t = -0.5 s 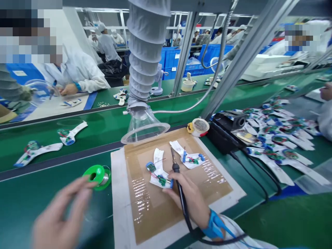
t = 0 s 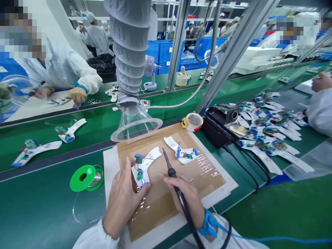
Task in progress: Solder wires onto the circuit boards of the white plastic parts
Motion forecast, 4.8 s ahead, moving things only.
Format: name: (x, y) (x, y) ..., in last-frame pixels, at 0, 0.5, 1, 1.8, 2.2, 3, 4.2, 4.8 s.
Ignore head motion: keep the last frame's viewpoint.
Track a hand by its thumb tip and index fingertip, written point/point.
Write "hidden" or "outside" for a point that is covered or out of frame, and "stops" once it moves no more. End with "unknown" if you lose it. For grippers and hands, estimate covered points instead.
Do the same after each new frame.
black soldering iron: (173, 176) (186, 159) (178, 161) (175, 162) (178, 164) (176, 164) (167, 158) (165, 157)
thin solder wire strand: (75, 216) (84, 215) (95, 198) (99, 194) (98, 199) (102, 196) (90, 193) (91, 195)
left hand: (145, 181)/(126, 156) (134, 204)/(134, 205) (142, 163)/(140, 166) (144, 161)/(142, 166) (144, 169)/(141, 173) (146, 164)/(143, 168) (150, 157)/(149, 160) (149, 158)/(149, 161)
right hand: (169, 184)/(162, 179) (181, 153)/(177, 153) (171, 157)/(170, 156) (167, 160)/(166, 157) (172, 161)/(171, 159) (169, 161)/(168, 160) (157, 157)/(157, 151) (155, 158)/(156, 151)

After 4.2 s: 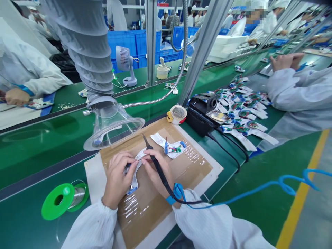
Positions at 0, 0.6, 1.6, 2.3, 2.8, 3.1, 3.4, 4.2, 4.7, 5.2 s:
black soldering iron: (155, 159) (152, 159) (148, 161) (149, 162) (169, 171) (167, 167) (157, 166) (171, 175) (172, 183) (171, 184)
white plastic part with circuit board: (134, 172) (133, 174) (132, 177) (134, 179) (132, 179) (133, 181) (132, 182) (136, 187) stops
left hand: (136, 161)/(136, 164) (136, 162)/(136, 166) (134, 162)/(134, 165) (134, 160)/(134, 165) (134, 166)/(133, 170) (135, 167)/(134, 171) (133, 167)/(133, 170) (138, 172)/(137, 178) stops
right hand: (144, 160)/(143, 153) (142, 161)/(141, 154) (139, 163)/(137, 156) (140, 164)/(136, 156) (161, 170)/(159, 161) (161, 167)/(159, 158) (150, 165)/(146, 156) (164, 174)/(163, 166) (166, 182)/(164, 178) (165, 183)/(163, 179)

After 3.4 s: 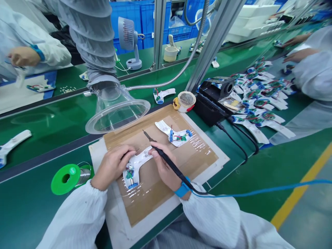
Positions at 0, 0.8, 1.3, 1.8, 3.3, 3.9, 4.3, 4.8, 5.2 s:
black soldering iron: (161, 152) (174, 161) (176, 170) (175, 170) (174, 167) (174, 169) (176, 168) (178, 167) (177, 166)
white plastic part with circuit board: (135, 167) (139, 171) stops
left hand: (136, 152)/(136, 156) (141, 158)/(139, 163) stops
right hand: (153, 150)/(149, 142) (168, 161)/(167, 153) (170, 168)/(168, 165) (168, 169)/(166, 165) (169, 165)/(167, 161) (168, 166)/(165, 164) (172, 165)/(169, 164) (173, 165)/(170, 162) (173, 164)/(171, 159)

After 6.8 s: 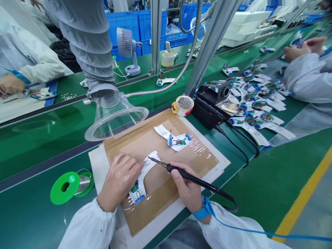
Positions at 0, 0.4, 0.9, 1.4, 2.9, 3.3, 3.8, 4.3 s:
black soldering iron: (176, 170) (176, 171) (173, 172) (173, 173) (155, 158) (155, 158) (156, 157) (145, 166)
white plastic part with circuit board: (140, 179) (140, 179) (141, 180) (141, 180) (139, 181) (137, 180) (135, 175) (134, 173)
thin solder wire strand: (65, 214) (66, 216) (66, 216) (67, 216) (60, 221) (57, 223) (55, 225) (57, 226)
left hand: (140, 166)/(142, 167) (140, 168)/(144, 168) (141, 168)/(144, 169) (141, 168)/(145, 168) (141, 167)/(143, 169) (140, 169)/(142, 164) (128, 170)/(127, 163) (130, 179)/(133, 180)
right hand: (173, 169)/(169, 164) (172, 170)/(168, 165) (168, 170)/(164, 167) (168, 171)/(163, 168) (150, 169)/(143, 159) (149, 171)/(144, 158) (148, 169)/(145, 159) (133, 182)/(135, 169)

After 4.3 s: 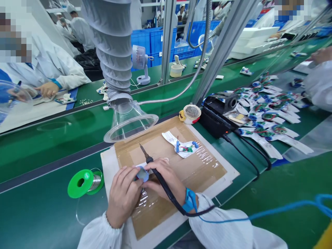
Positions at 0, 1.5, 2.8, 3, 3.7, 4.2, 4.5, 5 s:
black soldering iron: (154, 168) (152, 171) (154, 171) (153, 173) (154, 175) (154, 171) (151, 172) (152, 168)
left hand: (139, 180)/(142, 181) (144, 178)/(139, 171) (143, 178)/(139, 171) (143, 178)/(138, 171) (143, 178)/(138, 172) (144, 178)/(139, 171) (145, 179)/(141, 170) (141, 173)/(136, 169)
right hand: (142, 182)/(145, 170) (149, 178)/(141, 169) (148, 177)/(142, 169) (148, 178)/(141, 174) (148, 180)/(142, 175) (148, 174)/(142, 168) (147, 175)/(138, 169) (147, 173)/(141, 168)

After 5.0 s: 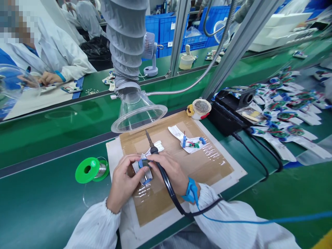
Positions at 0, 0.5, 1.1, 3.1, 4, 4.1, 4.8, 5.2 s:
black soldering iron: (158, 160) (160, 153) (168, 161) (189, 160) (173, 149) (184, 150) (189, 158) (186, 158)
white plastic part with circuit board: (144, 165) (143, 164) (133, 166) (106, 114) stops
white plastic part with circuit board: (187, 142) (187, 142) (187, 142) (175, 154) (154, 161) (156, 159) stops
thin solder wire strand: (84, 199) (84, 199) (84, 199) (84, 199) (95, 184) (100, 179) (108, 193) (110, 192)
left hand: (146, 165)/(141, 161) (131, 158)/(129, 152) (124, 179)/(113, 175) unknown
right hand: (152, 165)/(147, 160) (158, 156)/(149, 151) (159, 171)/(156, 159) (177, 169)/(179, 154) (166, 158)/(163, 145) (175, 154)/(171, 144) (184, 154)/(181, 153) (181, 156)/(178, 154)

